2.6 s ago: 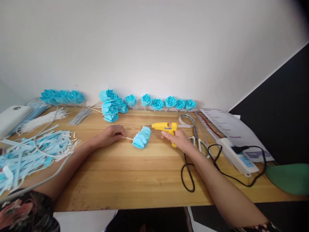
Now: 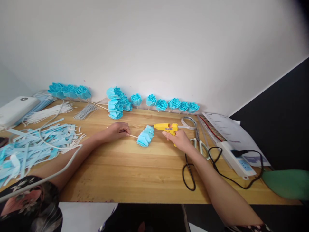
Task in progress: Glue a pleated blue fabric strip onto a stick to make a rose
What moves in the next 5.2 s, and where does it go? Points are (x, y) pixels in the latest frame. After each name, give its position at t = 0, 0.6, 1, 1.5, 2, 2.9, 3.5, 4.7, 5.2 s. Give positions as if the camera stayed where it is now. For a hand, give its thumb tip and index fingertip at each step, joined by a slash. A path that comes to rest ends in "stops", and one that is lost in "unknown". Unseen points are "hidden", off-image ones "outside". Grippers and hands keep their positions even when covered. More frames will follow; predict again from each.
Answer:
yellow hot glue gun: (168, 129) (171, 129) (170, 129) (184, 122) (185, 120) (201, 125) (202, 130) (228, 138) (210, 140)
right hand: (163, 132)/(169, 140) (166, 133)/(173, 141) (166, 134)/(173, 141) (182, 122)/(177, 129) (181, 126)/(178, 124) (197, 137)/(196, 130) (199, 143)/(200, 133) (220, 149)/(223, 142) (206, 152)/(207, 142)

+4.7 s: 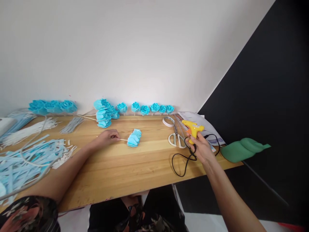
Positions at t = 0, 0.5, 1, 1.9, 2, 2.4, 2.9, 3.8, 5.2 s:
yellow hot glue gun: (194, 128) (183, 131) (168, 133) (163, 136) (163, 136) (163, 136) (163, 135) (175, 132) (176, 133)
white-handled scissors: (176, 135) (176, 135) (179, 134) (181, 133) (185, 132) (181, 122) stops
right hand: (189, 137)/(191, 131) (180, 141)/(181, 134) (170, 140)/(167, 134) (179, 135)/(181, 126) (184, 131)/(184, 123) (182, 124)/(184, 118) (162, 136)/(158, 127) (175, 144)/(174, 140) (142, 133)/(141, 134)

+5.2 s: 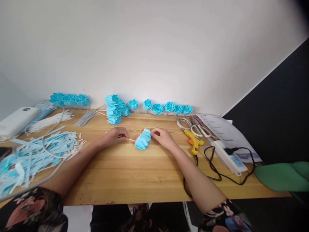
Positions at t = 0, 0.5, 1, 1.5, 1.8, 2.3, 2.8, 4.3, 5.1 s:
left hand: (129, 139)/(127, 140) (134, 141)/(133, 142) (133, 139)/(132, 141) (132, 138)/(132, 141) (131, 138)/(131, 140) (132, 139)/(134, 136) (132, 138)/(134, 135) (132, 137)/(133, 139) (132, 137)/(133, 138)
right hand: (152, 134)/(150, 135) (150, 130)/(151, 132) (150, 130)/(151, 132) (149, 132)/(150, 133) (148, 133)/(149, 134) (148, 134)/(148, 134) (148, 134)/(143, 130) (148, 137)/(141, 132) (147, 139)/(141, 138)

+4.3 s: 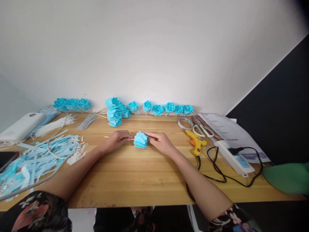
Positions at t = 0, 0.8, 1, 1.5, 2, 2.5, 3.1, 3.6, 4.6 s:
blue fabric rose on a stick: (141, 140) (140, 142) (140, 142) (140, 143) (141, 132) stops
left hand: (133, 139)/(134, 141) (133, 139)/(134, 140) (134, 137)/(134, 141) (139, 138)/(134, 141) (136, 132)/(136, 136) (141, 136)/(139, 138) (141, 136)/(139, 139) (138, 135)/(138, 139) (137, 136)/(137, 138)
right hand: (149, 139)/(141, 133) (147, 141)/(141, 140) (147, 141)/(141, 141) (147, 142)/(140, 142) (150, 132)/(148, 123) (143, 136)/(149, 121) (146, 134)/(150, 121) (149, 132)/(149, 121) (145, 135)/(147, 123)

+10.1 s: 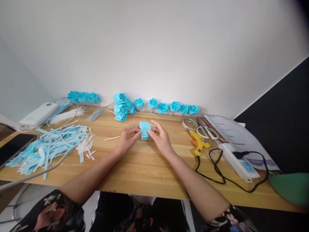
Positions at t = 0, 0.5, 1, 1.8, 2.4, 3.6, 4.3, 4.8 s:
blue fabric rose on a stick: (145, 130) (145, 131) (137, 122) (152, 130) (149, 122) (151, 139) (159, 130) (165, 122)
left hand: (142, 131)/(141, 136) (143, 133)/(139, 137) (132, 123)/(131, 130) (143, 134)/(144, 128) (144, 132)/(145, 135) (152, 161)/(146, 121) (151, 151)/(142, 118) (146, 135)/(148, 137)
right hand: (149, 130)/(151, 121) (146, 134)/(147, 122) (151, 130)/(157, 113) (144, 139)/(152, 119) (144, 140)/(150, 120) (145, 138)/(144, 134) unknown

